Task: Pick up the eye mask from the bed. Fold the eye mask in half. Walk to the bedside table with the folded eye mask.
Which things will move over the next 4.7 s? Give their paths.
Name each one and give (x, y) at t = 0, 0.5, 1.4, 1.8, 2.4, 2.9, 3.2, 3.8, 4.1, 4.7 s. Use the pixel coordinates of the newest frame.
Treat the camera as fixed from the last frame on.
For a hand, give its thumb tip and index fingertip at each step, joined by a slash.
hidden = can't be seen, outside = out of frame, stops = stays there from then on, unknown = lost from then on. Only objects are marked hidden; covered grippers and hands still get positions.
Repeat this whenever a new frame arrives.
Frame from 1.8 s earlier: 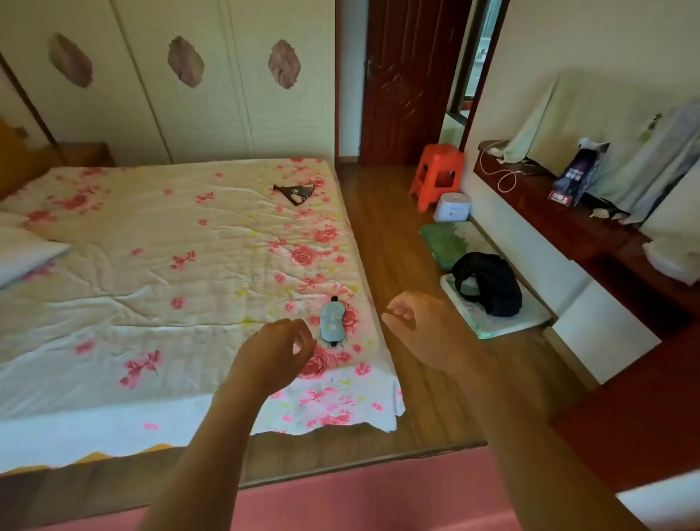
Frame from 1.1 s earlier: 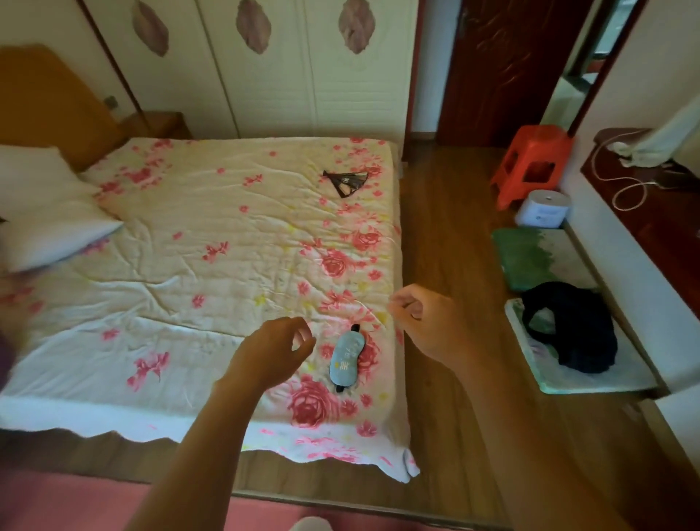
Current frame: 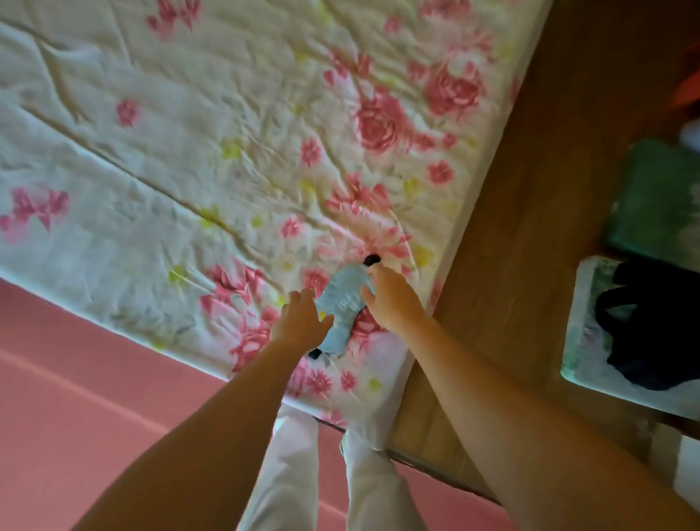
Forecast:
light blue and black eye mask: (342, 305) (342, 303) (344, 177) (414, 94) (416, 76) outside (463, 104) outside outside outside
left hand: (331, 316)/(307, 298) (339, 323)/(318, 313) (255, 131)/(264, 148) (175, 47)/(312, 100) outside outside outside/(570, 45) unknown
right hand: (363, 284)/(369, 270) (353, 278)/(376, 266) (468, 185)/(436, 167) (557, 89)/(492, 59) (654, 63)/(588, 85) unknown

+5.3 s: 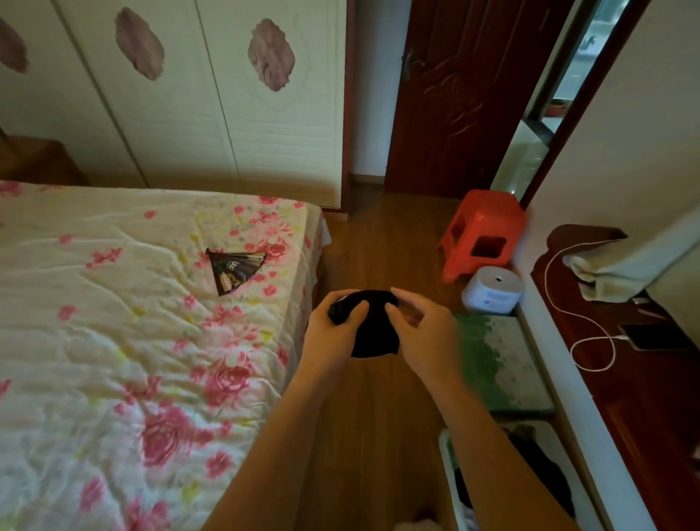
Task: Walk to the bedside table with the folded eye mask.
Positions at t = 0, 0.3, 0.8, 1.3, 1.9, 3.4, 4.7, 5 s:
light blue and black eye mask: (370, 323) (390, 248) (395, 190) (369, 122) (375, 90) (263, 62) (113, 62) (77, 57)
left hand: (365, 302)/(363, 296) (382, 226)/(381, 227) (389, 175)/(389, 180) (361, 110)/(362, 117) (369, 78)/(369, 83) (258, 54)/(256, 57) (107, 55)/(104, 61) (69, 50)/(71, 56)
right hand: (391, 303)/(392, 287) (405, 229)/(405, 220) (405, 175)/(406, 173) (376, 108)/(376, 105) (379, 80)/(380, 77) (262, 54)/(257, 53) (108, 54)/(103, 53) (68, 49)/(63, 48)

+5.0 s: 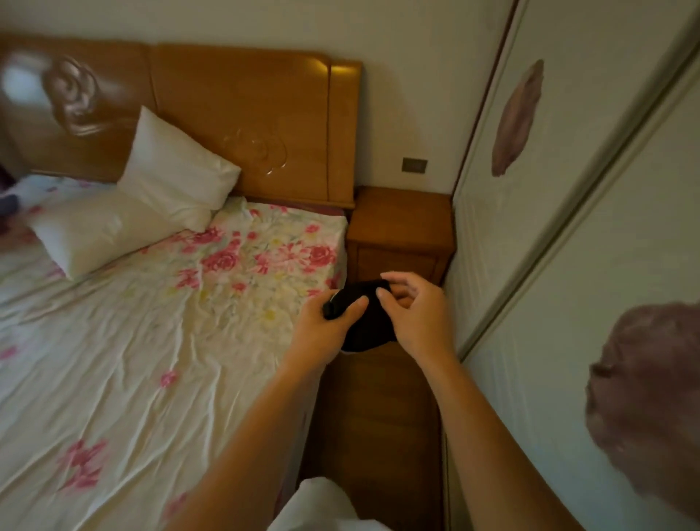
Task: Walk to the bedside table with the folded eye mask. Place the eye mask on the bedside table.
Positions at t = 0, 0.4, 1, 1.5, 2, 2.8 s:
light blue and black eye mask: (365, 316) (380, 211) (408, 157) (402, 139) (400, 159) (401, 197)
left hand: (364, 298)/(365, 302) (379, 196)/(378, 201) (407, 144)/(404, 149) (402, 133)/(398, 134) (400, 156)/(396, 157) (395, 196)/(394, 194)
right hand: (380, 288)/(382, 275) (394, 194)/(395, 185) (419, 148)/(420, 141) (409, 133)/(409, 125) (409, 154)/(409, 150) (407, 190)/(406, 190)

